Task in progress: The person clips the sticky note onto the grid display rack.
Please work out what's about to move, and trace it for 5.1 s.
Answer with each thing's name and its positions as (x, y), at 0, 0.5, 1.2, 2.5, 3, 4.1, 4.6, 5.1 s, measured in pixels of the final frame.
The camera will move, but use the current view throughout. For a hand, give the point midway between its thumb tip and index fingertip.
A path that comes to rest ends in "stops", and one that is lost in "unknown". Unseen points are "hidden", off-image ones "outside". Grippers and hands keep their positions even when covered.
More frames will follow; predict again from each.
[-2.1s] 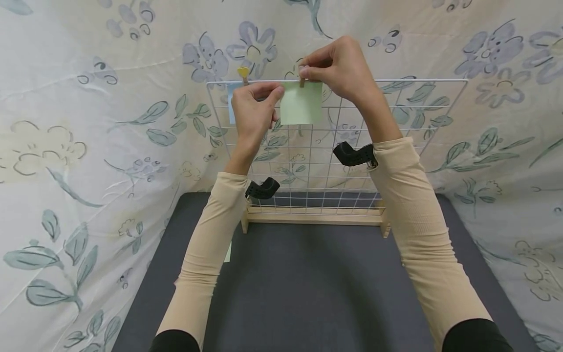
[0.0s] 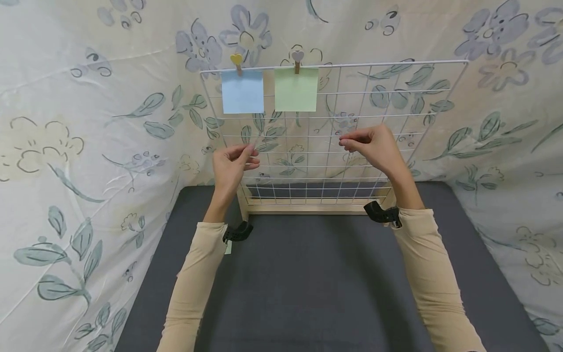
pink sticky note: hidden (198, 264) (198, 264) (202, 265) (198, 267) (211, 256) (230, 238) (240, 232)
dark green heart clothespin: hidden hidden hidden (416, 257) (418, 259) (420, 249) (425, 240) (415, 229)
left hand: (255, 145) (245, 168) (219, 203) (188, 263) (179, 271) (190, 259) (209, 240) (221, 232)
right hand: (344, 140) (356, 164) (377, 193) (424, 255) (425, 258) (427, 248) (430, 237) (418, 225)

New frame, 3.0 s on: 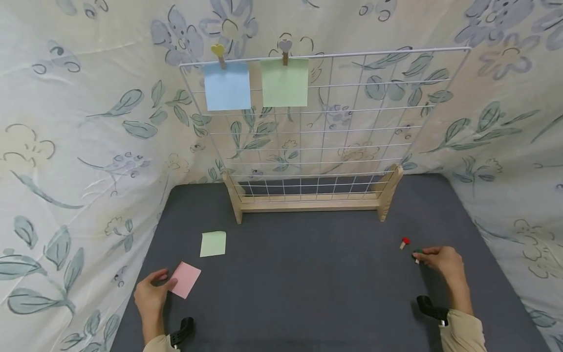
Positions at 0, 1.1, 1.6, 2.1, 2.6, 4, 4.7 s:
pink sticky note: (185, 280) (197, 268) (216, 250) (227, 244) (244, 242) (289, 229) (312, 213)
dark green heart clothespin: (416, 256) (418, 246) (423, 237) (413, 226) (400, 214) (373, 192) (366, 173)
left hand: (169, 278) (180, 265) (199, 244) (212, 235) (227, 228) (274, 205) (292, 181)
right hand: (423, 255) (425, 244) (428, 233) (417, 222) (403, 211) (376, 190) (371, 170)

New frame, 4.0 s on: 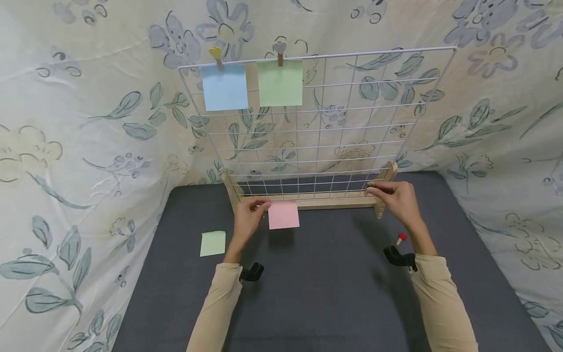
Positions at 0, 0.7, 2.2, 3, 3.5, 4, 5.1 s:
pink sticky note: (283, 215) (301, 192) (327, 155) (335, 111) (343, 89) (346, 85) (345, 80)
dark green heart clothespin: (368, 189) (361, 169) (365, 116) (371, 63) (352, 43) (351, 47) (347, 48)
left hand: (272, 202) (289, 178) (313, 133) (317, 86) (323, 65) (325, 61) (325, 57)
right hand: (371, 187) (365, 167) (370, 110) (377, 53) (358, 33) stops

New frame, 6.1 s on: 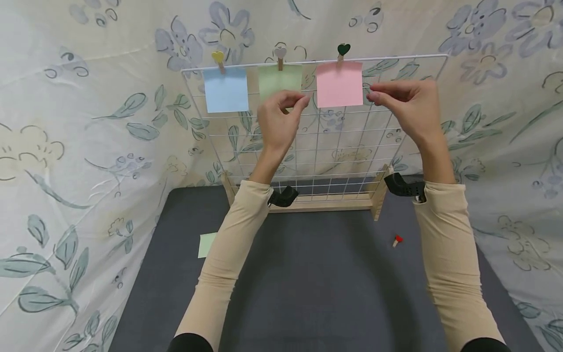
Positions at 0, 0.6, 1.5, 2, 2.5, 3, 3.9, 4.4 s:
green sticky note: (207, 244) (207, 244) (207, 244) (207, 244) (207, 244) (207, 244) (217, 238) (222, 240)
left hand: (309, 95) (295, 128) (263, 163) (245, 188) (225, 211) (209, 226) (203, 236) (204, 240)
right hand: (376, 90) (383, 133) (389, 168) (392, 189) (393, 205) (400, 223) (398, 237) (395, 237)

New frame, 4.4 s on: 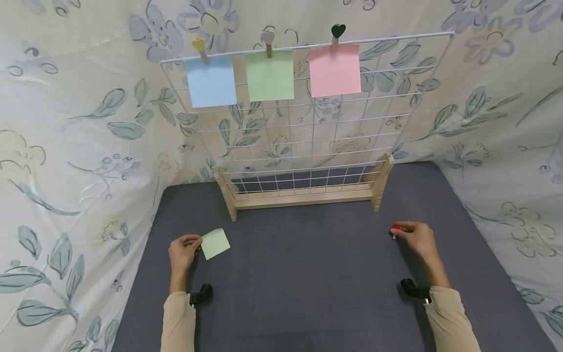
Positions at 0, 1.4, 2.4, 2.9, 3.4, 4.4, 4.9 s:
green sticky note: (215, 243) (236, 229) (257, 222) (265, 215) (272, 209) (302, 189) (321, 176)
red heart clothespin: (395, 231) (404, 213) (401, 200) (407, 180) (410, 168) (413, 145) (411, 132)
left hand: (200, 239) (222, 217) (243, 208) (252, 199) (259, 190) (281, 168) (298, 157)
right hand: (397, 228) (403, 212) (400, 194) (406, 176) (411, 163) (410, 140) (408, 128)

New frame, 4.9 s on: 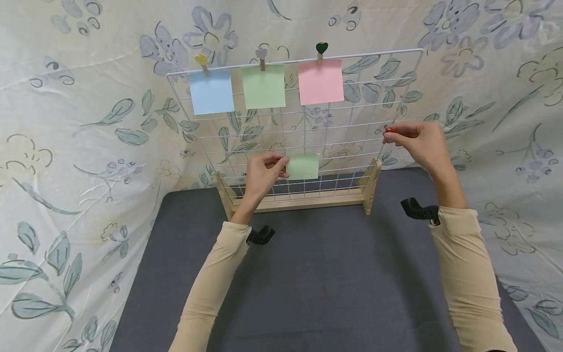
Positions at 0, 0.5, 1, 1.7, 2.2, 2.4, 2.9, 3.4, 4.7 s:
green sticky note: (303, 166) (316, 159) (337, 143) (358, 109) (375, 85) (376, 81) stops
red heart clothespin: (387, 134) (387, 124) (386, 108) (397, 82) (404, 39) (396, 34) (383, 44) stops
left hand: (290, 159) (304, 150) (323, 134) (343, 99) (361, 73) (361, 69) (360, 66) (361, 64) (347, 101)
right hand: (390, 132) (389, 122) (388, 106) (401, 78) (408, 31) (399, 26) (388, 36) (388, 36) (380, 91)

